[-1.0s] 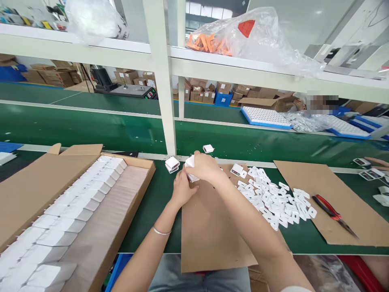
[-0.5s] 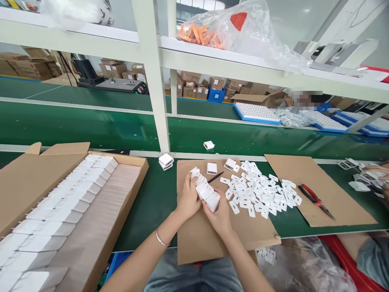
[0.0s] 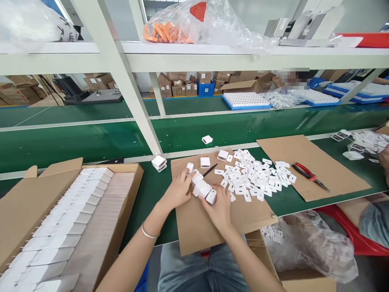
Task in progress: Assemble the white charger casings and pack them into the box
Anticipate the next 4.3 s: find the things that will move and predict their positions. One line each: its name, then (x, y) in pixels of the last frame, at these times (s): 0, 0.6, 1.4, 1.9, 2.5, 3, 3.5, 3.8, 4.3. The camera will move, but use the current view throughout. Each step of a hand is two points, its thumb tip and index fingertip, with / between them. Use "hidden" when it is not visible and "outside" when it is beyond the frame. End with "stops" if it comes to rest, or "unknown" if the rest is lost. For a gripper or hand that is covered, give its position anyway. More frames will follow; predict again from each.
row of white chargers: (202, 186) (202, 189) (194, 192) (192, 193) (78, 217) (84, 245) (79, 249) (78, 247) (82, 251)
left hand: (187, 191)/(197, 173) (189, 187)/(195, 180) (187, 199)/(197, 185) (185, 201)/(187, 189) (64, 247)/(55, 224) (81, 265)/(69, 256) (80, 270)/(64, 261) outside outside
right hand: (204, 197)/(211, 188) (212, 202)/(215, 190) (197, 199)/(201, 184) (201, 199)/(200, 188) (103, 208)/(91, 196) (106, 228)/(89, 225) (94, 236)/(72, 230) (108, 225)/(83, 220) (101, 251)/(109, 241)

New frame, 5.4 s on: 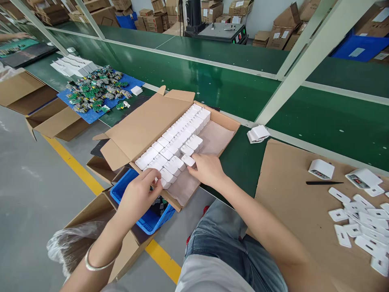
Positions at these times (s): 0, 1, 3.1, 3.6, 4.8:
row of white chargers: (182, 157) (193, 145) (179, 151) (190, 149) (195, 139)
white charger casing: (363, 179) (363, 179) (363, 179) (363, 179) (295, 147)
white slotted cover plate: (374, 191) (374, 191) (374, 191) (374, 191) outside
left hand: (159, 180)/(161, 182) (190, 161)/(182, 152) (191, 153)/(201, 142) (213, 136)/(215, 120) (301, 145)/(301, 146)
right hand: (190, 166)/(193, 165) (204, 147)/(200, 139) unknown

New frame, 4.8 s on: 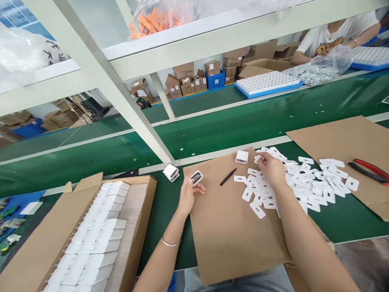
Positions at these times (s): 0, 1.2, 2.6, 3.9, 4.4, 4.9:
white charger casing: (196, 178) (209, 187) stops
white slotted cover plate: (258, 159) (213, 188) (214, 193) (215, 188) (214, 189) (215, 195)
left hand: (191, 179)/(199, 174) (210, 189)/(212, 180) (209, 189)/(211, 192) (208, 187)/(215, 195) (211, 189)/(212, 197) (208, 189)/(210, 196)
right hand: (261, 159)/(257, 156) (216, 182)/(219, 184) (214, 192)/(224, 194) (215, 183)/(222, 194) (214, 186)/(225, 193) (213, 198)/(224, 192)

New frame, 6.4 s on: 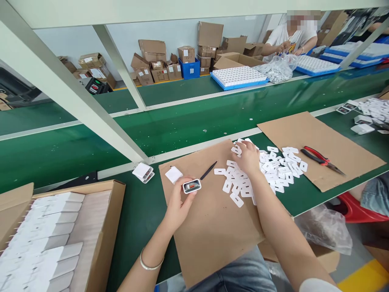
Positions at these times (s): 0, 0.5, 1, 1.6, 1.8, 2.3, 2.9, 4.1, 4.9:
white slotted cover plate: (236, 150) (225, 153) (196, 183) (190, 189) (190, 191) (193, 190) (194, 195) (194, 194) (194, 191)
left hand: (194, 191)/(193, 182) (194, 193)/(192, 183) (191, 191)/(191, 180) (185, 189)/(192, 183) (185, 191)/(191, 184) (190, 189)/(195, 182) (192, 195)/(193, 182) (190, 190)/(193, 187) (187, 188)/(193, 190)
right hand: (232, 152)/(233, 147) (225, 155)/(225, 152) (195, 187)/(192, 179) (197, 182)/(197, 179) (194, 184)/(201, 189) (195, 184)/(205, 191) (194, 191)/(204, 191) (193, 193)/(205, 190) (196, 186)/(206, 191)

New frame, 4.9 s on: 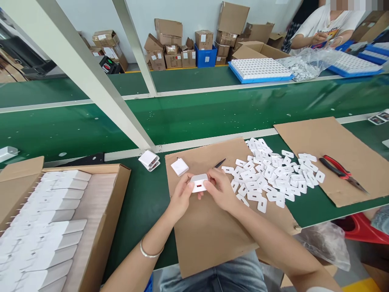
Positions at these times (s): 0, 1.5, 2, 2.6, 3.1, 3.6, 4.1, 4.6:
white charger casing: (180, 166) (176, 170) (184, 170) (187, 176) (197, 185) (55, 212) (74, 211) (82, 216)
white charger casing: (199, 182) (183, 169) (191, 174) (195, 179) (203, 182) (69, 203) (84, 208) (85, 211)
left hand: (194, 182)/(198, 185) (184, 176)/(181, 164) (185, 180)/(187, 168) (200, 196)/(189, 165) (205, 189)/(205, 176) (90, 205)/(61, 200) (89, 211)/(68, 211) (89, 213)/(90, 205)
right hand: (202, 181)/(211, 187) (195, 187)/(190, 166) (192, 184)/(191, 166) (198, 187)/(198, 163) (208, 189)/(202, 164) (208, 184)/(203, 166) (207, 184)/(202, 172) (207, 187)/(201, 179)

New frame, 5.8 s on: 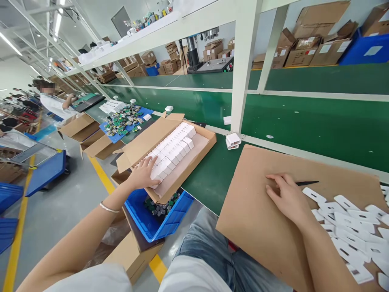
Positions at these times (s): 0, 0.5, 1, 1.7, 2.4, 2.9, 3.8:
left hand: (159, 180)/(157, 157) (165, 175)/(159, 154) (172, 166)/(172, 150) (180, 157)/(184, 146) (189, 144)/(190, 144) (191, 137)/(194, 132) unknown

